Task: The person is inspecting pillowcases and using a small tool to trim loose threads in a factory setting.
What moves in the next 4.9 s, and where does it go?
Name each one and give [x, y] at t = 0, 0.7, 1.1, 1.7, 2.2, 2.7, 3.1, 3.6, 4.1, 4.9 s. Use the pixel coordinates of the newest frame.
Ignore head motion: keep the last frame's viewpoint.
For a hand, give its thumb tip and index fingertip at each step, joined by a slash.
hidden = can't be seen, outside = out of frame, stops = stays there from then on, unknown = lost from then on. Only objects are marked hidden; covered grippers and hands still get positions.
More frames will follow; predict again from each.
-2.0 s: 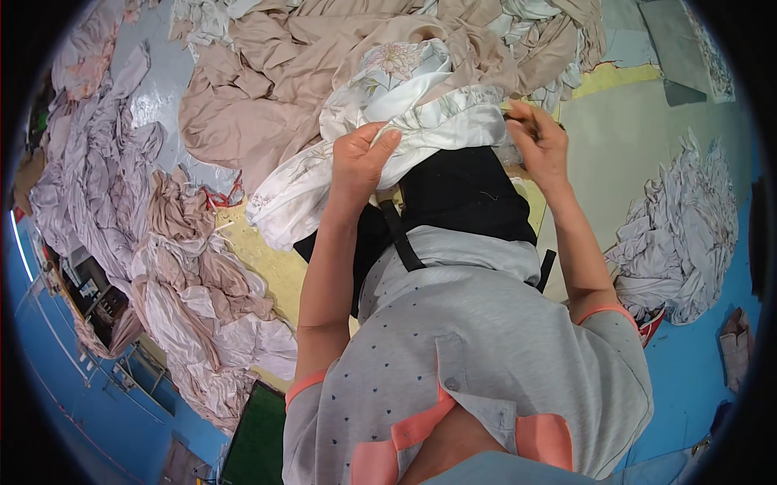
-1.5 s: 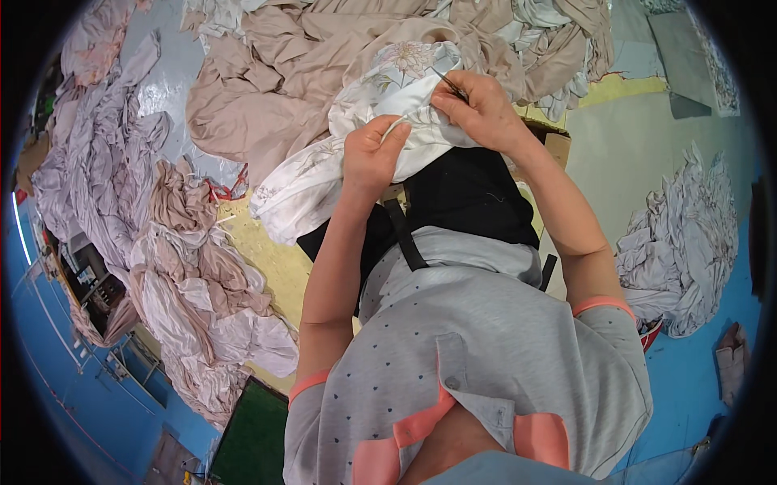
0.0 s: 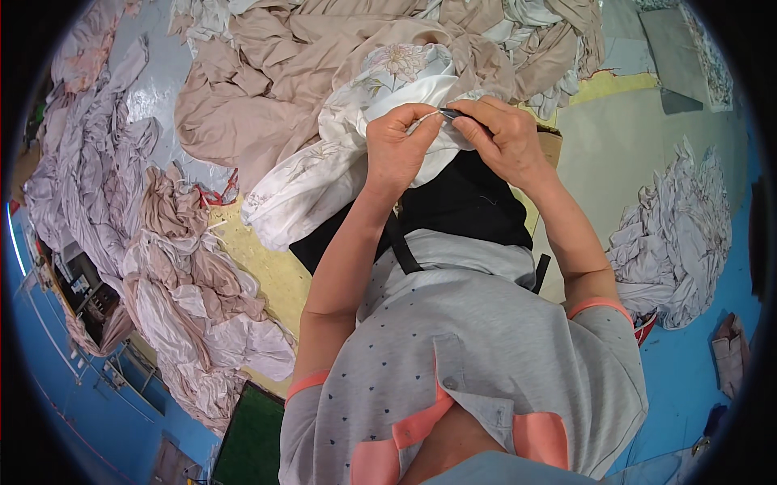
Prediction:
black thread snips: [459, 115] [461, 115] [460, 116] [473, 107] [503, 109] [477, 136] [475, 135] [492, 133] [450, 114] [498, 140]
left hand: [437, 118]/[438, 114] [440, 117]/[440, 115] [441, 119]/[441, 114] [438, 121]/[440, 116] [439, 135]/[443, 133] [442, 138]/[445, 137] [445, 140]/[449, 138] [446, 140]/[449, 140] [445, 146]/[449, 148] [437, 130]/[441, 134]
right hand: [461, 119]/[459, 105] [461, 119]/[456, 107] [460, 118]/[455, 108] [459, 114]/[453, 101] [477, 112]/[477, 111] [474, 145]/[474, 128] [471, 142]/[470, 127] [477, 136]/[475, 124] [441, 121]/[445, 107] [483, 137]/[479, 127]

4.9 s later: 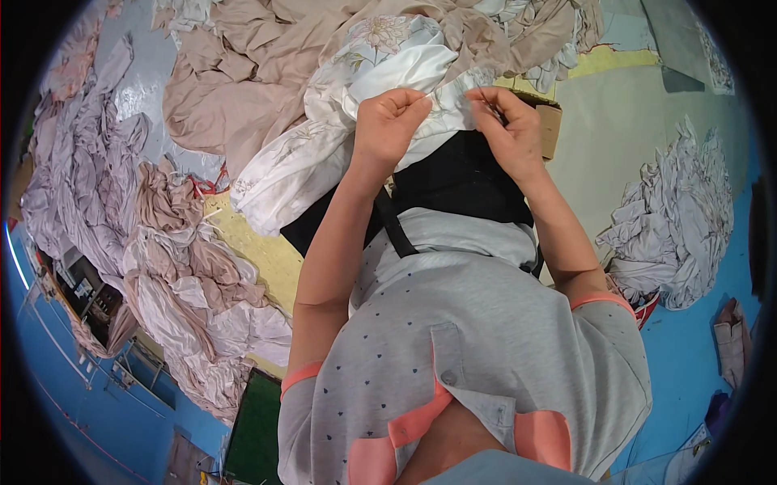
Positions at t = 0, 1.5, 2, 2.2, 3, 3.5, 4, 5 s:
white floral and beige pillowcase: [359, 95] [359, 98] [354, 105] [354, 104] [336, 98] stops
black thread snips: [494, 112] [442, 82] [466, 88] [480, 84] [445, 73] [440, 83] [474, 65] [426, 92]
left hand: [427, 102]/[432, 106] [317, 114]/[327, 105] [321, 108]/[330, 102] [322, 108]/[331, 101] [408, 98]/[407, 78] [407, 98]/[405, 78] [413, 93]/[407, 79] [399, 87]/[393, 87]
right hand: [477, 108]/[472, 98] [433, 91]/[429, 72] [445, 90]/[450, 88] [451, 83]/[454, 86] [420, 94]/[418, 74] [430, 87]/[432, 83] [446, 76]/[447, 81] [431, 104]/[428, 80]

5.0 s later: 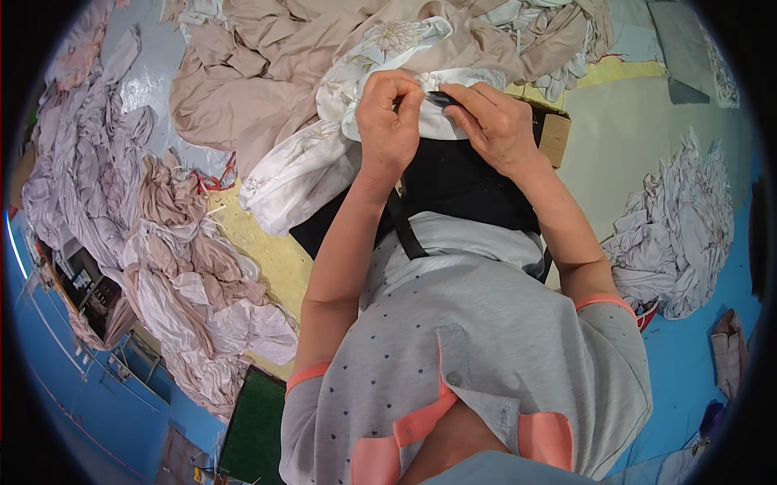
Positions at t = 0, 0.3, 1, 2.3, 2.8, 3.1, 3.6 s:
white floral and beige pillowcase: [351, 101] [351, 99] [349, 94] [431, 75] [419, 79] [416, 80] [429, 81]
black thread snips: [446, 99] [441, 98] [435, 103] [580, 85] [592, 156] [603, 185] [616, 231]
left hand: [419, 92]/[414, 93] [417, 92]/[413, 93] [419, 97]/[417, 94] [423, 99]/[420, 94] [394, 105]/[390, 104] [377, 100]/[372, 100] [372, 93]/[369, 92]
right hand: [450, 111]/[449, 88] [448, 109]/[447, 90] [437, 108]/[436, 92] [560, 82]/[553, 90] [580, 146]/[578, 151] [608, 208]/[608, 208] [606, 227]/[602, 231]

